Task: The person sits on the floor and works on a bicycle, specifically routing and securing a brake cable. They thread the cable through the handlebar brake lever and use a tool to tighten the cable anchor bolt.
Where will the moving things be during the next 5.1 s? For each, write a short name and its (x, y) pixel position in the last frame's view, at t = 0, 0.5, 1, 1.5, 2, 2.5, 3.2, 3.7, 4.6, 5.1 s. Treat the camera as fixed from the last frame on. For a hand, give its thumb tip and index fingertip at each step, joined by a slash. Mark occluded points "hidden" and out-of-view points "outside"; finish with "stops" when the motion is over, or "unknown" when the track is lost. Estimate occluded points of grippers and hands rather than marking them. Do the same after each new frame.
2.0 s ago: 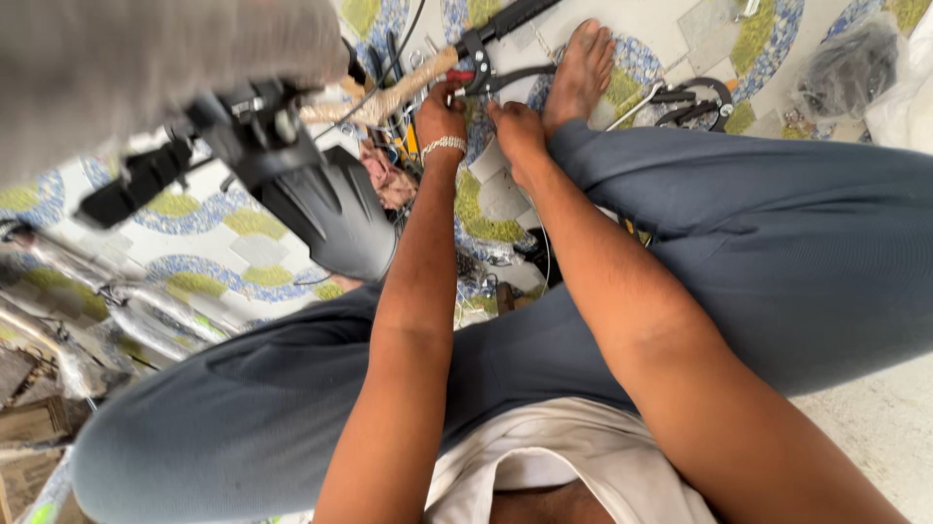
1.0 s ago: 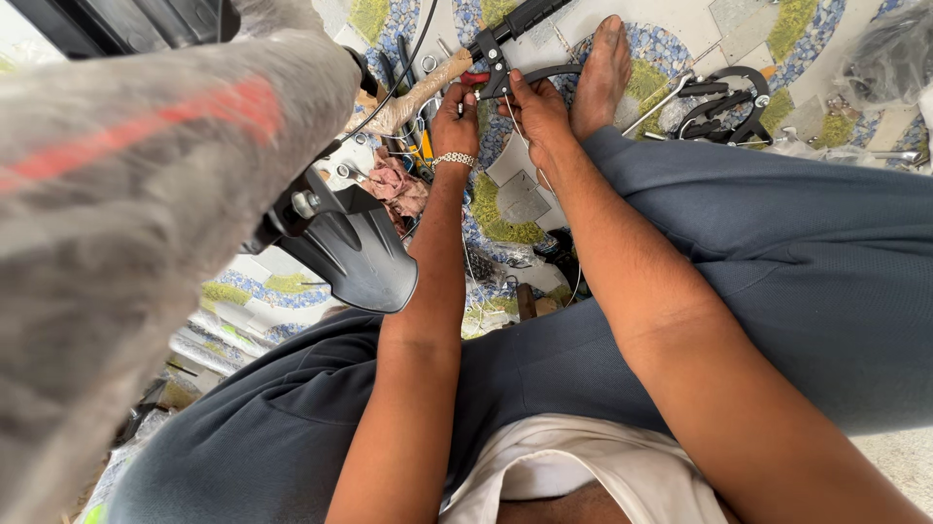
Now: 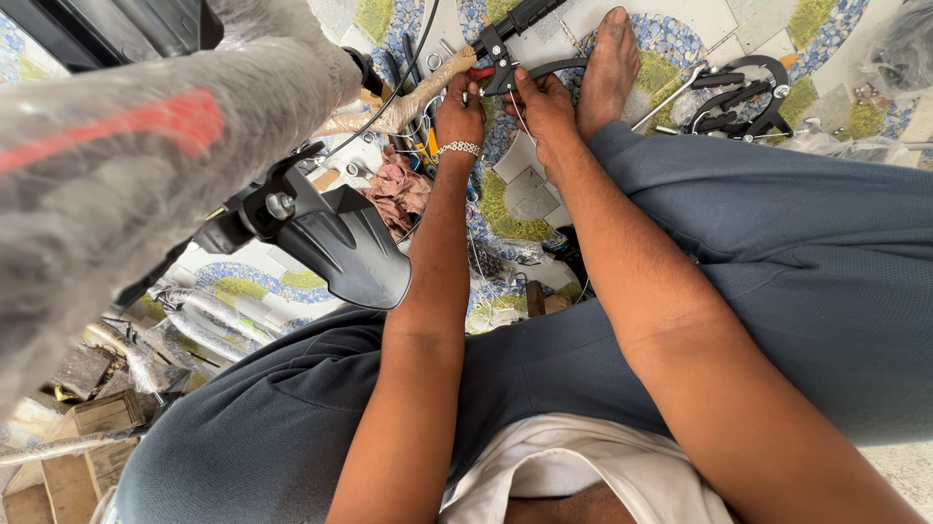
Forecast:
bubble-wrapped bicycle frame with handlebar: (241, 102) (246, 101) (249, 83) (258, 77) (267, 115) (268, 118) (264, 137) (270, 137) stops
steel brake cable with black housing: (520, 119) (521, 118) (501, 93) (498, 103) (496, 105) (493, 105) hidden hidden hidden (487, 111)
left hand: (475, 84)/(478, 86) (475, 78)/(474, 87) (478, 81)/(485, 88) (486, 82)/(481, 89) (494, 89)/(484, 94) (492, 95)/(487, 95) (502, 117)/(497, 89) (499, 116)/(493, 95) (498, 118)/(491, 95) (497, 117)/(499, 85)
right hand: (519, 71)/(520, 86) (519, 72)/(520, 88) (515, 88)/(512, 99) (492, 119)/(484, 128) (477, 133)/(481, 124) (478, 137)/(481, 133) (461, 153)/(472, 139) (453, 156)/(476, 143) (469, 149)/(478, 150) (472, 146)/(478, 142)

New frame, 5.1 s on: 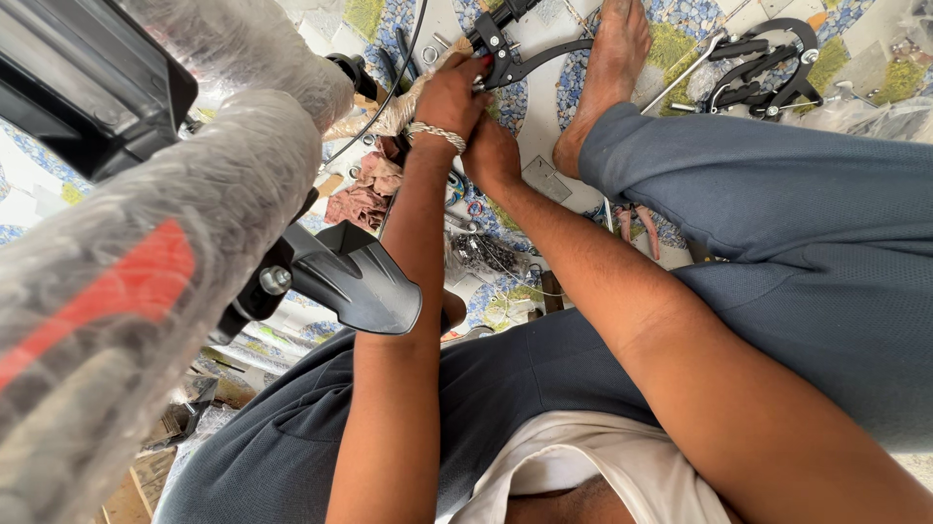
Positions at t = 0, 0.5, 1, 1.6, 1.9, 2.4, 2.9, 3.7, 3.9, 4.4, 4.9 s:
bubble-wrapped bicycle frame with handlebar: (255, 150) (262, 143) (265, 145) (260, 147) (270, 143) (274, 162) (259, 177) (264, 176) (267, 176) (257, 180) (251, 180)
steel brake cable with black housing: (478, 92) (473, 95) (476, 93) (469, 92) (473, 93) (470, 91) (470, 87) (471, 83) (472, 84) (468, 79) (465, 77)
left hand: (489, 98)/(488, 62) (474, 86)/(473, 83) (470, 93)/(472, 80) (477, 87)/(474, 79) (474, 85)/(477, 81) (481, 88)/(478, 85) (474, 85)/(477, 78) (474, 85)/(470, 77) (475, 87)/(473, 79) (472, 85)/(470, 82) (468, 80)/(464, 78)
right hand: (465, 131)/(473, 124) (471, 124)/(468, 122) (465, 122)/(466, 118) (460, 125)/(463, 119) (461, 126)/(463, 115) (459, 121)/(461, 110) (446, 129)/(456, 105) (439, 130)/(450, 113) (440, 132)/(450, 115) (445, 126)/(447, 116) (436, 122)/(443, 106)

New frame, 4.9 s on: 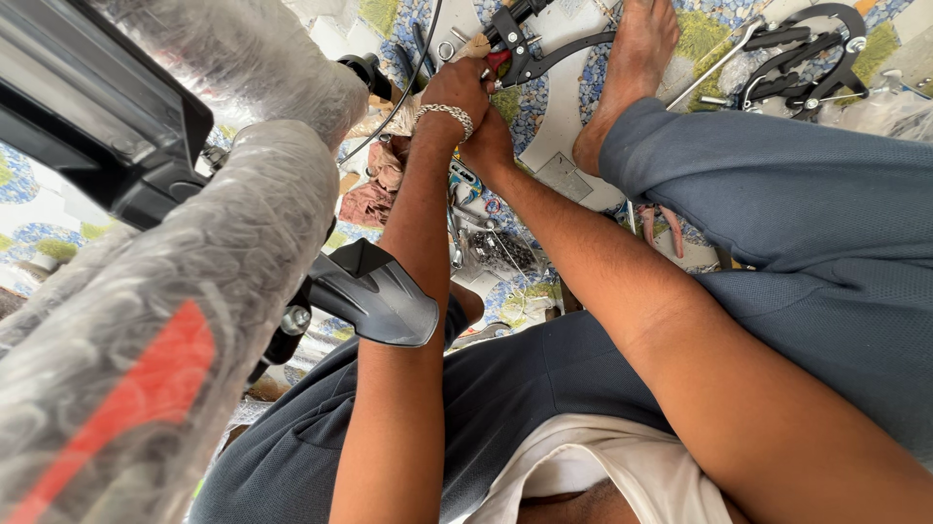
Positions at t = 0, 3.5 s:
bubble-wrapped bicycle frame with handlebar: (271, 180) (244, 151)
steel brake cable with black housing: (485, 80) (458, 74)
left hand: (488, 83)/(484, 81) (476, 68)/(464, 70)
right hand: (454, 125)/(462, 109) (544, 12)/(566, 20)

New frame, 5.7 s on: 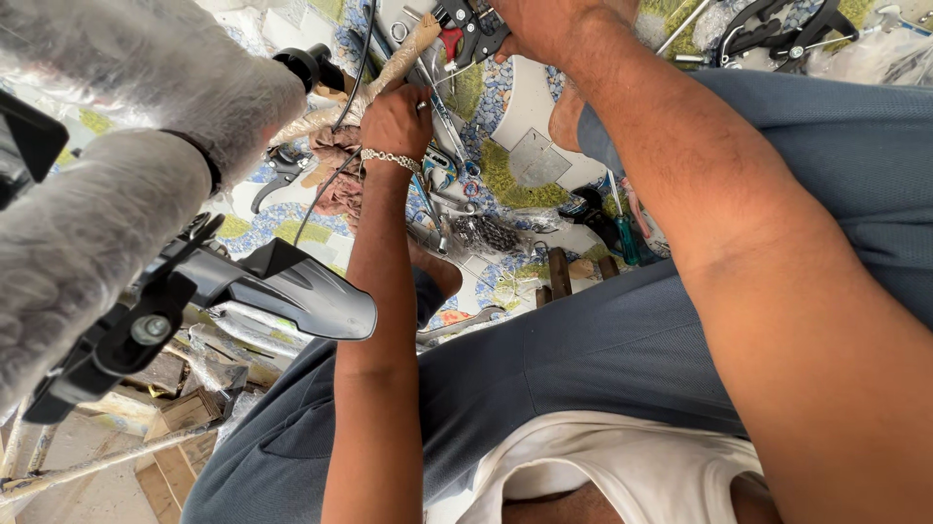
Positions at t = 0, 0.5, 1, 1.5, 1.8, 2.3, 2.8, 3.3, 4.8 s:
bubble-wrapped bicycle frame with handlebar: (168, 160) (180, 169) (191, 176) (204, 162) (229, 175) (254, 197) (253, 202) (249, 201) (262, 203)
left hand: (427, 96)/(425, 99) (416, 94)/(411, 102) (418, 101)/(413, 103) (406, 103)/(407, 93) (419, 106)/(429, 76) (427, 105)/(434, 89) (425, 105)/(429, 96) (424, 100)/(427, 94) (409, 115)/(420, 79)

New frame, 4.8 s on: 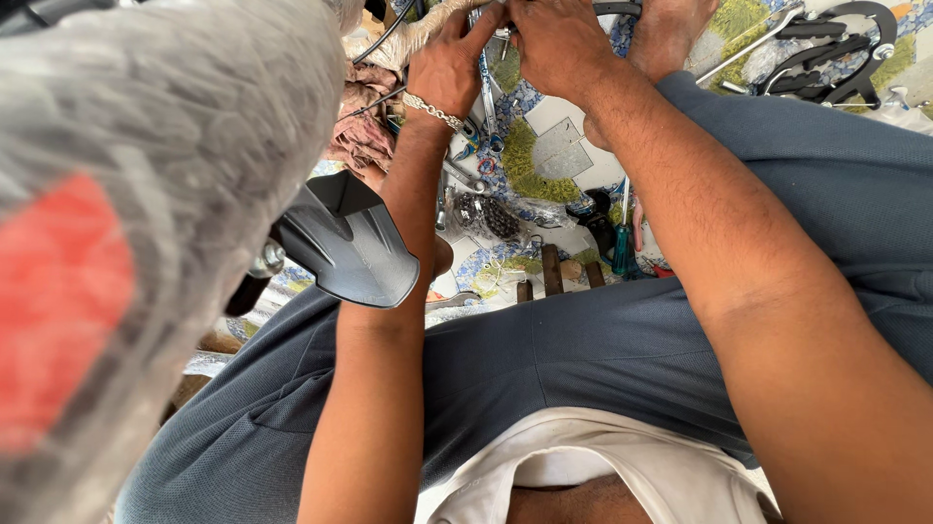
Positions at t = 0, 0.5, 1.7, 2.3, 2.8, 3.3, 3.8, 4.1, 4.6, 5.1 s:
bubble-wrapped bicycle frame with handlebar: (248, 87) (259, 83) (258, 82) (268, 87) (267, 80) (272, 92) (267, 116) (262, 118) (264, 120) (267, 129)
steel brake cable with black housing: (493, 36) (481, 41) (483, 43) (485, 45) (459, 50) (494, 44) (503, 49) stops
left hand: (460, 45)/(493, 8) (464, 48)/(488, 24) (465, 53)/(478, 43) (467, 58)/(480, 23) (484, 87)/(505, 44) (486, 57)/(484, 34) (489, 52)/(490, 43) (490, 51)/(487, 43) (491, 53)/(490, 39) (481, 61)/(492, 39)
right hand: (515, 37)/(511, 17) (513, 44)/(510, 27) (523, 54)/(516, 25) (518, 48)/(524, 21) (519, 42)/(523, 16) (518, 48)/(520, 25) (519, 57)/(516, 29) stops

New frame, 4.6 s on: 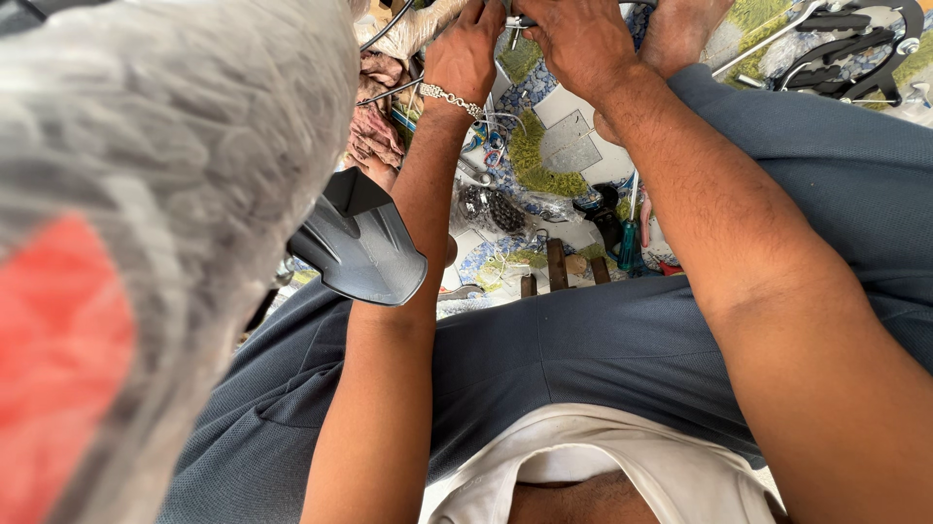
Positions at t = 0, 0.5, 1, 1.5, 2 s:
bubble-wrapped bicycle frame with handlebar: (255, 95) (259, 105) (244, 114) (232, 118) (223, 132)

